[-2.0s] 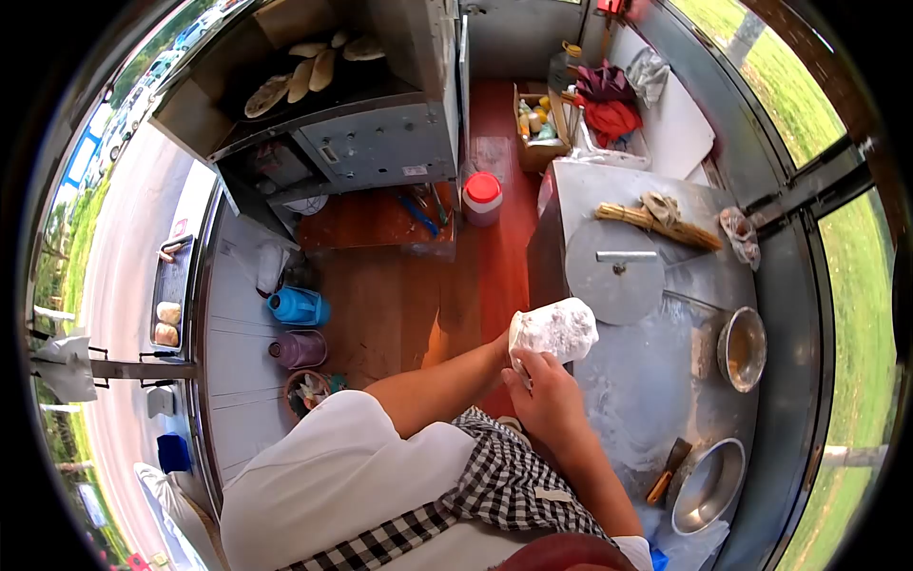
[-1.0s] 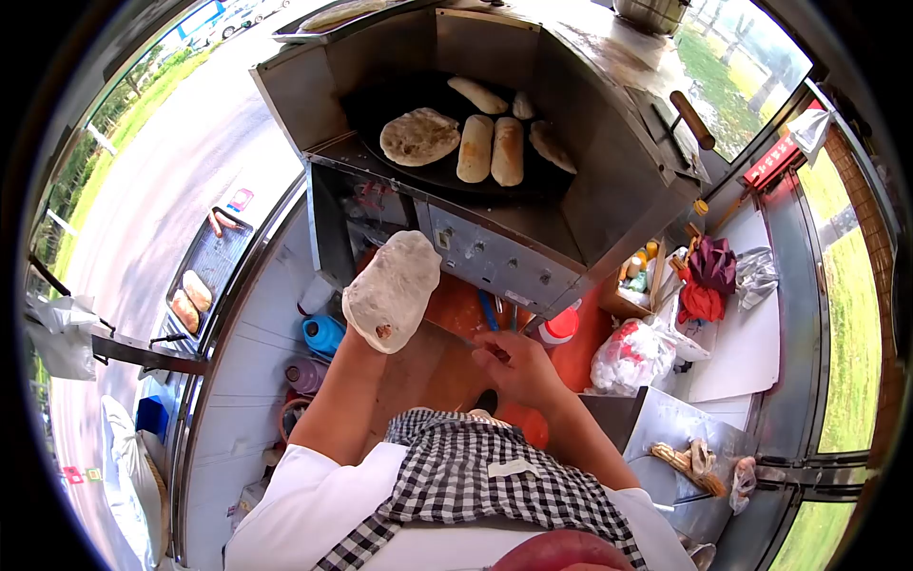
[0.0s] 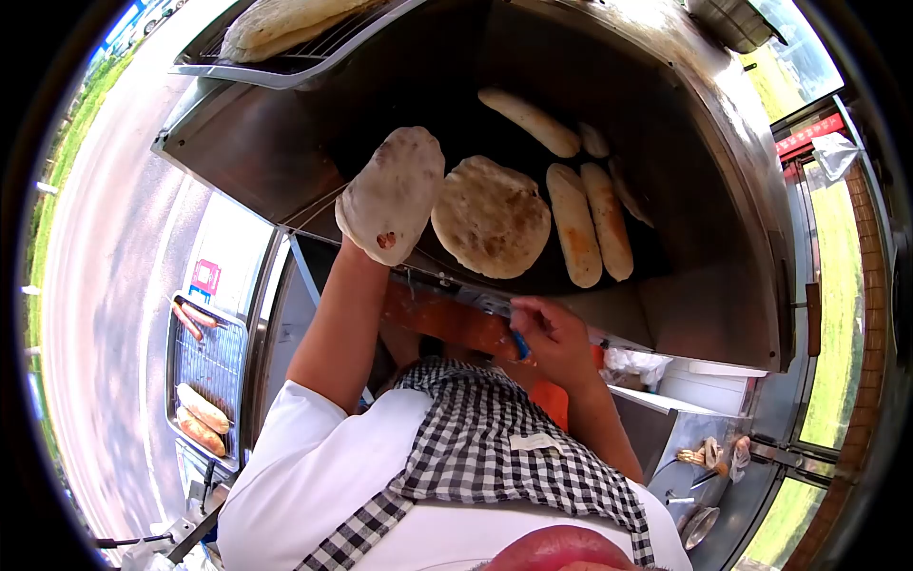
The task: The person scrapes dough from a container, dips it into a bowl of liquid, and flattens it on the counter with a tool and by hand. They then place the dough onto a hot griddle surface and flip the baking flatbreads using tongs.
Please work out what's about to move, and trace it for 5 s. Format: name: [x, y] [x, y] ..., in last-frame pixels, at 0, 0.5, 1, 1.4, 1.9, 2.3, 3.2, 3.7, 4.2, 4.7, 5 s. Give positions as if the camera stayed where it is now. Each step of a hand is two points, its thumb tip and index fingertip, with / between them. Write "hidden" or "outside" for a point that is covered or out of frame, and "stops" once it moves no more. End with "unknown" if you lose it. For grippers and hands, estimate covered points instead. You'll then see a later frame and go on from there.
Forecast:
pale round flatbread dough: [391, 194] [392, 172] [409, 167] [413, 161] [406, 163] [415, 164] [431, 178] [444, 194] [454, 193] [460, 205] [462, 210]
left hand: [412, 173]/[426, 147] [411, 156]/[419, 136] [399, 146]/[420, 129] [419, 144]/[429, 130] [431, 163]/[441, 139] [450, 181]/[455, 150] [486, 209]/[481, 166] [460, 195]/[442, 153] [485, 255]/[479, 204] [453, 249]/[434, 196] [483, 283]/[475, 227]
right hand: [518, 318]/[515, 301] [508, 286]/[506, 273] [505, 284]/[504, 273] [498, 281]/[497, 271] [508, 283]/[508, 272] [507, 284]/[507, 275] [509, 304]/[509, 292] [506, 310]/[504, 298] [517, 317]/[513, 303] [515, 325]/[513, 313] [510, 333]/[507, 320]

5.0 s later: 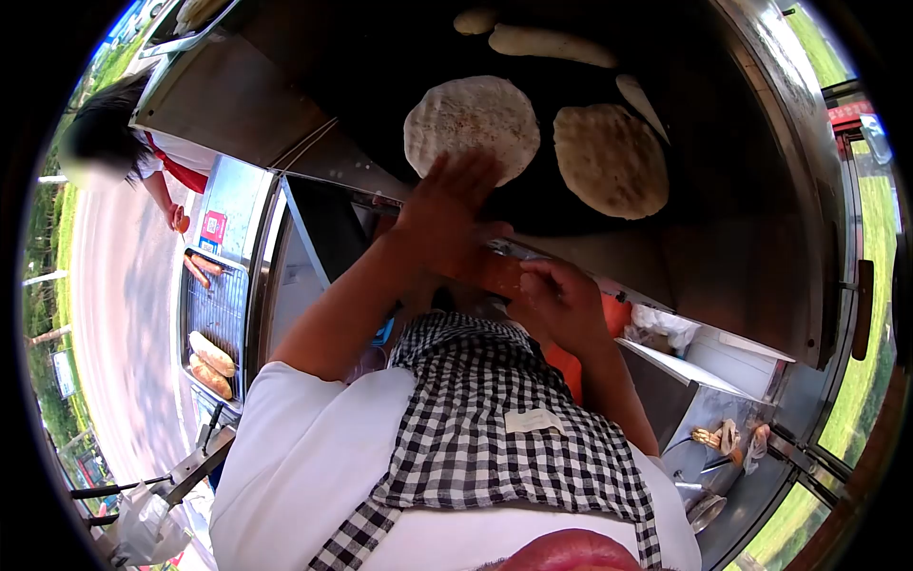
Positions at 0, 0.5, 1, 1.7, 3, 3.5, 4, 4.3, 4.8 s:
pale round flatbread dough: [472, 131] [477, 137] [506, 144] [506, 149] [527, 155] [523, 188] stops
left hand: [500, 221]/[491, 154] [543, 218]/[545, 157] [499, 150]/[472, 93] [484, 190]/[467, 126] [575, 235]/[593, 191] [264, 355]/[236, 336] [352, 425]/[344, 423] [392, 437]/[389, 438] [369, 433]/[371, 435]
right hand: [528, 282]/[527, 266] [469, 318]/[473, 301] [486, 322]/[488, 305] [460, 294]/[462, 276] [496, 310]/[492, 298] [358, 345]/[360, 334] [309, 323]/[312, 316] [280, 335]/[283, 330] [266, 336]/[270, 331]

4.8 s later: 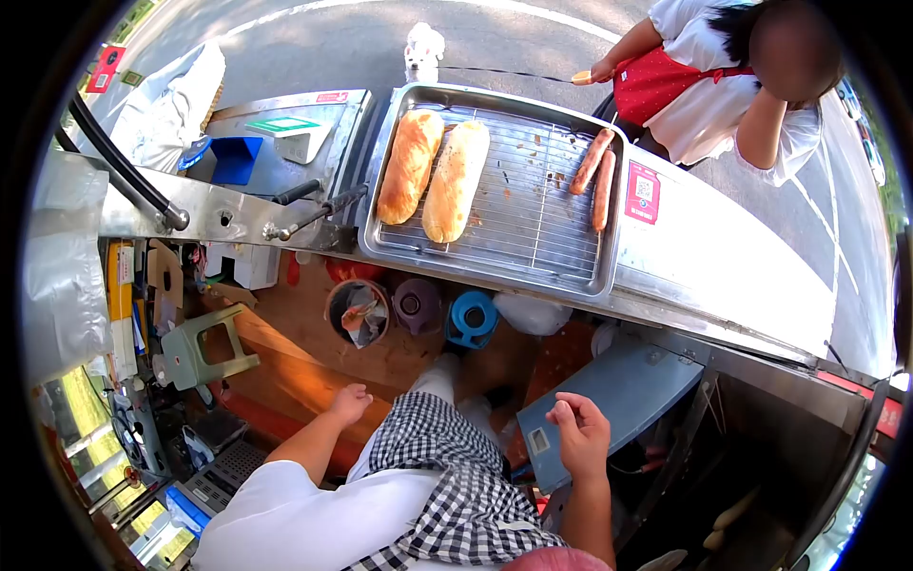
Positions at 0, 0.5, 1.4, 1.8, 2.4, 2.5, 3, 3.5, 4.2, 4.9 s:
left hand: [371, 398]/[362, 389] [376, 397]/[369, 390] [378, 393]/[371, 387] [379, 389]/[371, 384] [379, 387]/[372, 381] [379, 385]/[372, 379] [379, 394]/[373, 386] [393, 415]/[385, 401] [376, 391]/[371, 372] [431, 412]/[433, 394]
right hand: [558, 406]/[557, 397] [544, 391]/[542, 385] unknown

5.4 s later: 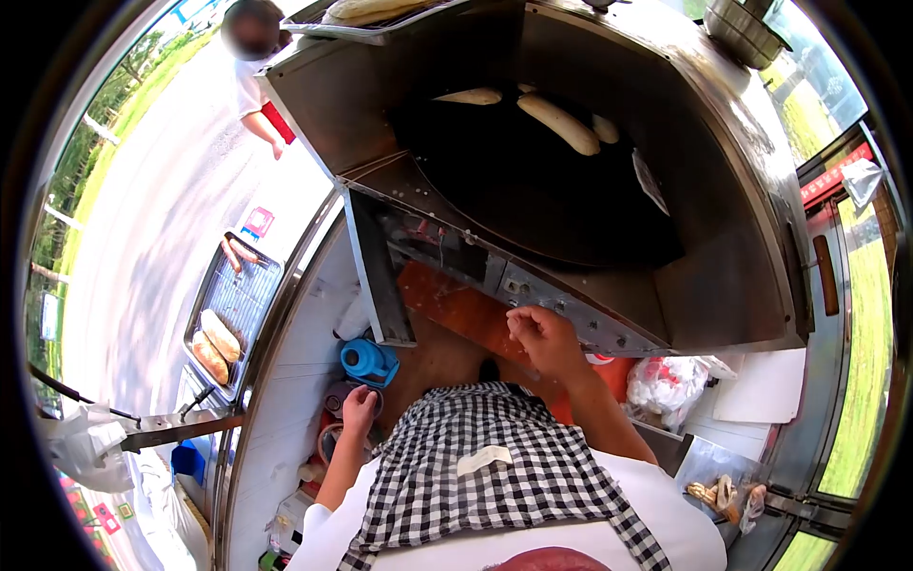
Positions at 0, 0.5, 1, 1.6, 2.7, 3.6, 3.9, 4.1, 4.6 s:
left hand: [373, 393]/[366, 386] [375, 407]/[367, 402] [344, 422]/[337, 419] [334, 430]/[329, 427] [374, 418]/[376, 410] [355, 425]/[355, 417] [325, 434]/[326, 427] [325, 440]/[325, 431] [346, 435]/[344, 424]
right hand: [513, 323]/[512, 315] [471, 315]/[471, 309] [412, 329]/[414, 324] [370, 346]/[374, 338] [482, 374]/[485, 363] [436, 413]/[441, 399] [405, 423]/[411, 409] [405, 430]/[411, 416] [450, 420]/[453, 410]

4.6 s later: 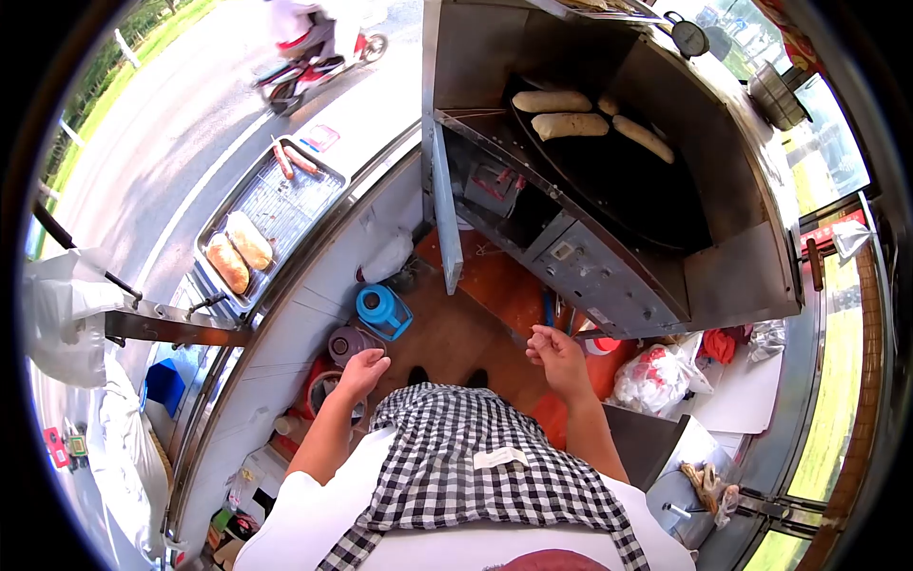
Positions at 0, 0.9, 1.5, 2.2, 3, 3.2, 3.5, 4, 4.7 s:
long speckled flatbread: [569, 126] [569, 126] [569, 126] [569, 126] [624, 166] [631, 170] [659, 189] [675, 182] [712, 195]
left hand: [387, 362]/[381, 353] [390, 402]/[384, 405] [392, 405]/[385, 407] [383, 291]/[379, 280] [631, 180]/[621, 152] [625, 179]/[631, 159] [636, 168]/[656, 175] [657, 192]/[668, 191] [611, 140]/[607, 132]
right hand: [537, 335]/[533, 331] [573, 322]/[566, 318] [574, 309]/[566, 307] [565, 319]/[561, 315] [647, 357]/[640, 355] [647, 352]/[641, 351] [633, 338]/[626, 337] [628, 334]/[622, 333] [631, 343]/[626, 340]

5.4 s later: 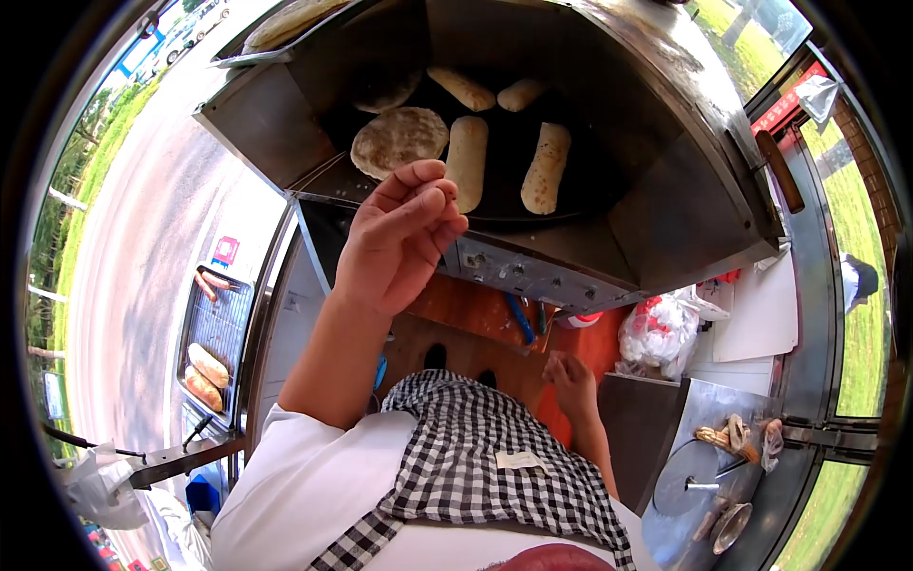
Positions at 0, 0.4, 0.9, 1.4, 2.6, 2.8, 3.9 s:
long smooth flatbread: [465, 163] [465, 163] [465, 163] [517, 148] [541, 161] [552, 154] [552, 154]
left hand: [423, 190]/[435, 164] [399, 460]/[443, 436] [480, 164]/[457, 149] [503, 169]/[509, 135] [530, 139]/[549, 129] [506, 139]/[511, 130] [436, 297]/[438, 288]
right hand: [553, 361]/[549, 360] [542, 358]/[539, 353] [534, 354]/[533, 349] [550, 355]/[548, 353] [556, 358]/[555, 357] [560, 354]/[557, 353] [578, 376]/[574, 373]

